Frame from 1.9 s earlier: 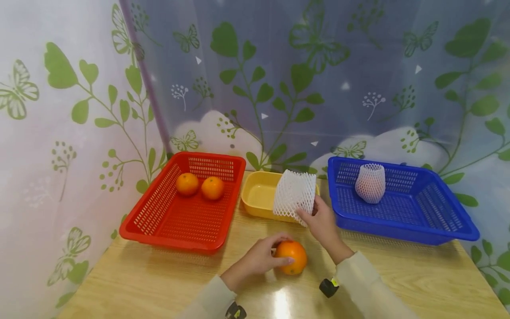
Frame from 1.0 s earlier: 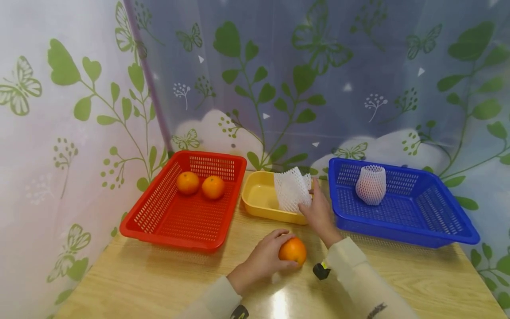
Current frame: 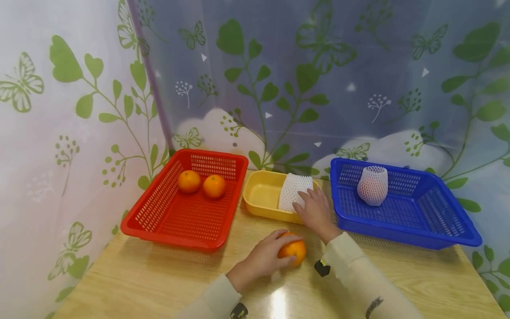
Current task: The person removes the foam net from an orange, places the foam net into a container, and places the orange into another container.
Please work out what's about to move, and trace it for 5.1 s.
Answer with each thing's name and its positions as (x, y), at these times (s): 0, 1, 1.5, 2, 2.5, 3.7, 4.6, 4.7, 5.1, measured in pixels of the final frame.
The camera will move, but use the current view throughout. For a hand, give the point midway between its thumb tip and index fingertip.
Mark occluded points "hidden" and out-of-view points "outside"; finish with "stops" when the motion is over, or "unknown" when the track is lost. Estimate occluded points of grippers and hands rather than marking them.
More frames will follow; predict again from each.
orange: (292, 251) (288, 247) (285, 240) (265, 222) (217, 193) (190, 166) (185, 177) (185, 178) (187, 184)
left hand: (296, 242) (290, 240) (287, 231) (266, 212) (219, 187) (192, 158) (188, 168) (189, 169) (192, 175)
right hand: (295, 196) (292, 199) (290, 196) (270, 206) (239, 209) (222, 216) unknown

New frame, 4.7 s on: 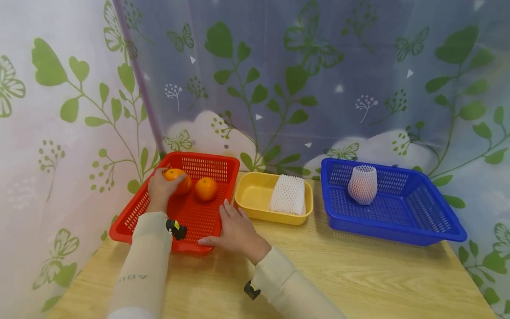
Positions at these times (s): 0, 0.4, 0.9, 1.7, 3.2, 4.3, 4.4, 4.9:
orange: (175, 181) (177, 187) (179, 193) (176, 198) stops
left hand: (180, 172) (184, 178) (185, 185) (182, 183) (178, 157) (248, 151) (257, 153) (300, 168)

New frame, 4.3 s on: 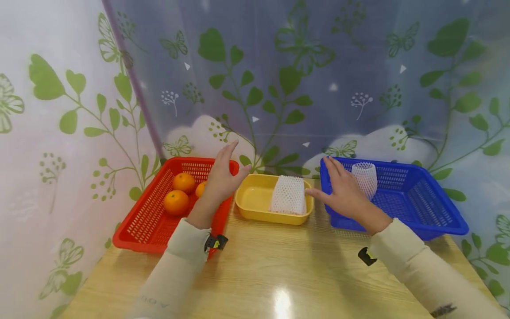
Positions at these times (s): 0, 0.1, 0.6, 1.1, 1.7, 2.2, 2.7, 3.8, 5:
left hand: (245, 153) (254, 155) (297, 168) (324, 189) (331, 201) stops
right hand: (313, 172) (323, 166) (364, 154) (367, 160) (366, 174) (361, 179) (360, 182) (358, 182) (356, 172)

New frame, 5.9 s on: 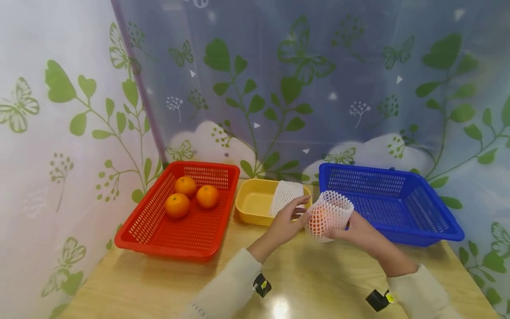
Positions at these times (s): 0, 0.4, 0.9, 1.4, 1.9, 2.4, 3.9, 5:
orange: (326, 221) (307, 231) (288, 257) (285, 265) (285, 266) (285, 267) (281, 268) (282, 271)
white foam net: (329, 215) (310, 226) (289, 251) (285, 261) (285, 262) (285, 265) stops
left hand: (309, 202) (300, 218) (284, 243) (283, 253) (283, 255) (283, 256) (280, 249) (279, 252)
right hand: (322, 216) (307, 225) (289, 247) (285, 256) (285, 257) (284, 252) stops

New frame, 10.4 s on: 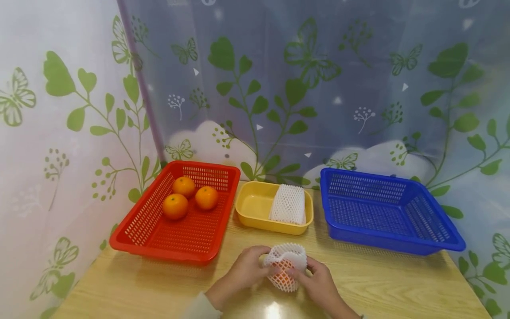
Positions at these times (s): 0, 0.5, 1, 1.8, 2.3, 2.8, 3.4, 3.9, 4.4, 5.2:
white foam net: (285, 266) (287, 267) (286, 265) (282, 262) (284, 260) (287, 259) (285, 260) (284, 259) (288, 256) (292, 257)

